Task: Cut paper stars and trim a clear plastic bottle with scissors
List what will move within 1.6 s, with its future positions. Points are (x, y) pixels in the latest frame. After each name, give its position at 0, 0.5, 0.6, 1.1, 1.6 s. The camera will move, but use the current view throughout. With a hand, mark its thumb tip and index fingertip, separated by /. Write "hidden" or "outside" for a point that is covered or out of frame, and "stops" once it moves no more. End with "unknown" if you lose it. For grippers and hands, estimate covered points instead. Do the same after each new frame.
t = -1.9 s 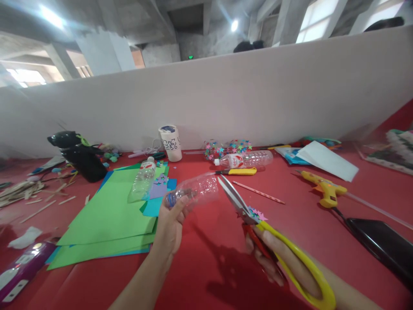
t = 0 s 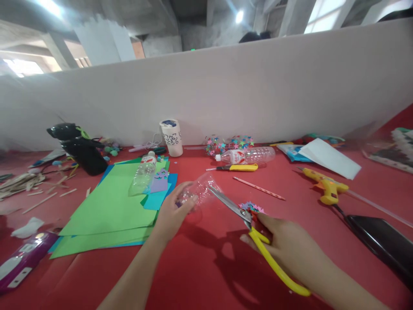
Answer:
right hand: (239, 230)/(260, 233) (249, 229)/(260, 229) (250, 229)/(260, 228) (249, 226)/(262, 232) (252, 225)/(260, 229)

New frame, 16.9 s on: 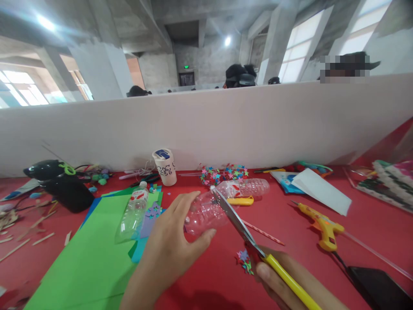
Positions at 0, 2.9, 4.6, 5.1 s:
clear plastic bottle without label: (205, 213) (203, 203) (203, 206) (206, 208)
left hand: (207, 224)/(200, 193) (202, 215)/(205, 195) (206, 218)/(197, 183) (209, 219)/(205, 185)

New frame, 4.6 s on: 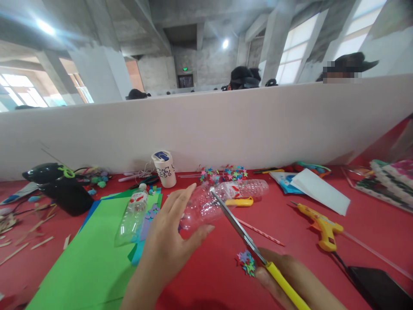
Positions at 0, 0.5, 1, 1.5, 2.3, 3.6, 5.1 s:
scissors with yellow and red handles: hidden hidden (261, 240) (260, 251) (255, 239) (250, 242) (256, 236)
left hand: (206, 220)/(196, 185) (209, 221)/(205, 187) (189, 209)/(193, 194) (200, 231)/(201, 201) (204, 225)/(198, 193) (201, 217)/(193, 188) (204, 215)/(195, 189)

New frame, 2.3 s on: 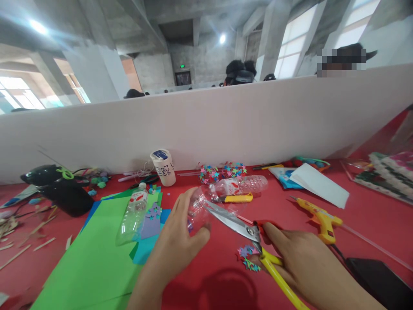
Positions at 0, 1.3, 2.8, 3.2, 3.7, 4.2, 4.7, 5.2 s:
clear plastic bottle without label: (198, 210) (198, 204) (202, 203) (200, 201) (204, 202) (203, 200) (207, 199) (202, 202)
left hand: (203, 222)/(197, 190) (200, 214)/(192, 185) (204, 212)/(194, 186) stops
right hand: (258, 247)/(265, 244) (248, 246)/(258, 247) (255, 244)/(263, 240) (257, 242)/(263, 240) (253, 235)/(263, 242) unknown

